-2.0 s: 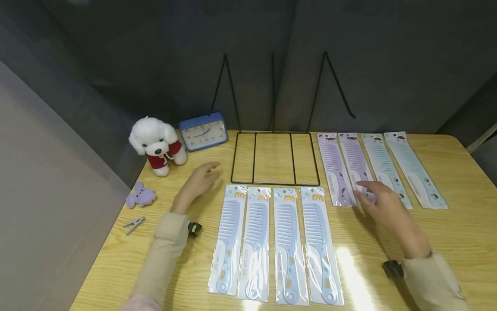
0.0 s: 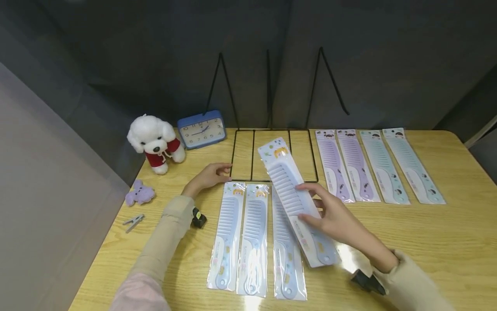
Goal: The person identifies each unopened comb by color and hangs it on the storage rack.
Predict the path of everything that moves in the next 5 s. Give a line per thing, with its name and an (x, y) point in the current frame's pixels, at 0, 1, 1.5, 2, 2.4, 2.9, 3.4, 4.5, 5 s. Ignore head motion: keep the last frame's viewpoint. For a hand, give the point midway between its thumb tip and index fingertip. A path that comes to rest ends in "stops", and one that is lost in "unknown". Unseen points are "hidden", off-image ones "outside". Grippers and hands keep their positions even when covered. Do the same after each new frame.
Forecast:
packaged blue comb: (297, 201) (237, 156) (231, 133) (224, 120) (227, 115) (224, 109) stops
packaged blue comb: (287, 244) (287, 244) (287, 244) (287, 244) (287, 244) (287, 244) (287, 244) (296, 240) (294, 225)
right hand: (304, 202) (249, 162) (245, 141) (236, 131) (239, 129) (250, 130) (286, 201) (296, 228) (296, 217)

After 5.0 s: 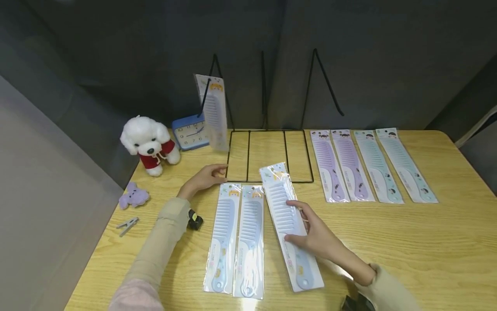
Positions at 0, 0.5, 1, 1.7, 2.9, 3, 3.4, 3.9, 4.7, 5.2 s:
packaged blue comb: (290, 225) (238, 169) (232, 155) (225, 120) (217, 111) stops
packaged blue comb: (250, 241) (250, 241) (250, 241) (250, 241) (250, 241) (250, 241) (274, 244) (280, 250) (246, 175) (231, 160)
right hand: (292, 218) (249, 174) (238, 155) (233, 126) (260, 214) (259, 217) (266, 227) (276, 230) (250, 168) (235, 152)

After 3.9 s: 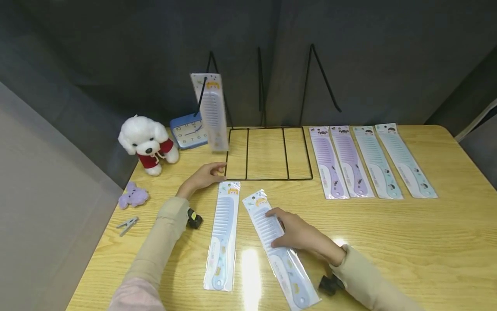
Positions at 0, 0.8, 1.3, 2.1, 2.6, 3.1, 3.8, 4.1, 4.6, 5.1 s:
packaged blue comb: (280, 248) (243, 174) (228, 159) (225, 125) (216, 117) stops
packaged blue comb: (223, 235) (223, 235) (223, 235) (223, 235) (223, 235) (223, 235) (224, 235) (229, 236) (250, 241) (260, 235)
right hand: (275, 228) (248, 167) (232, 151) (230, 119) (235, 132) (252, 181) (233, 220) (237, 223) (250, 232) (261, 225)

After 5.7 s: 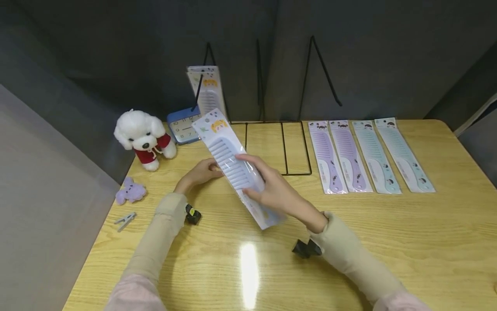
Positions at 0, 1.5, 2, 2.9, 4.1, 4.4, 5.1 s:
packaged blue comb: (238, 168) (212, 112) stops
packaged green comb: (404, 155) (404, 155) (404, 155) (404, 155) (415, 156) (409, 144) (328, 162)
right hand: (248, 173) (232, 133) (251, 145) (387, 152) (418, 161) (411, 153) (339, 181)

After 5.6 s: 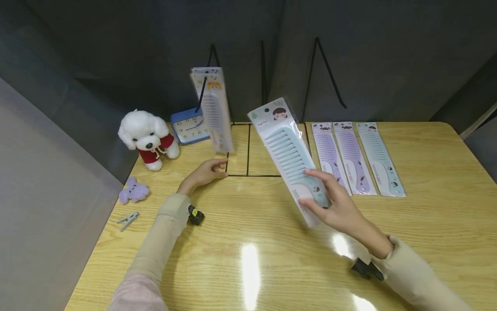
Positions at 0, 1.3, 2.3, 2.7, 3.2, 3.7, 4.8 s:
packaged green comb: (290, 162) (265, 111) (260, 102) stops
packaged green comb: (381, 159) (381, 159) (381, 159) (380, 159) (382, 162) (390, 164) (312, 168)
right hand: (310, 188) (278, 133) (349, 143) (380, 158) (383, 166) (390, 166) (320, 185)

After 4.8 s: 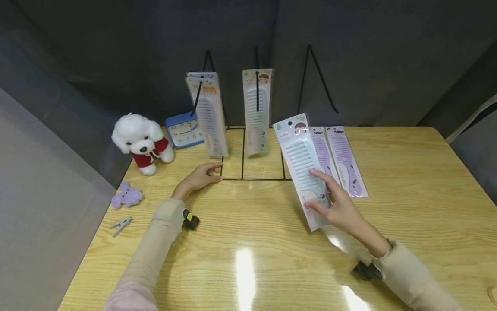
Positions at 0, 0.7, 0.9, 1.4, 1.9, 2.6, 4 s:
packaged green comb: (305, 171) (274, 161) (271, 155) (262, 128) (257, 117) stops
packaged purple comb: (346, 162) (346, 162) (346, 162) (346, 162) (346, 162) (346, 162) (361, 156)
right hand: (314, 188) (286, 179) (282, 172) (269, 143) (269, 142) (337, 153) (361, 170)

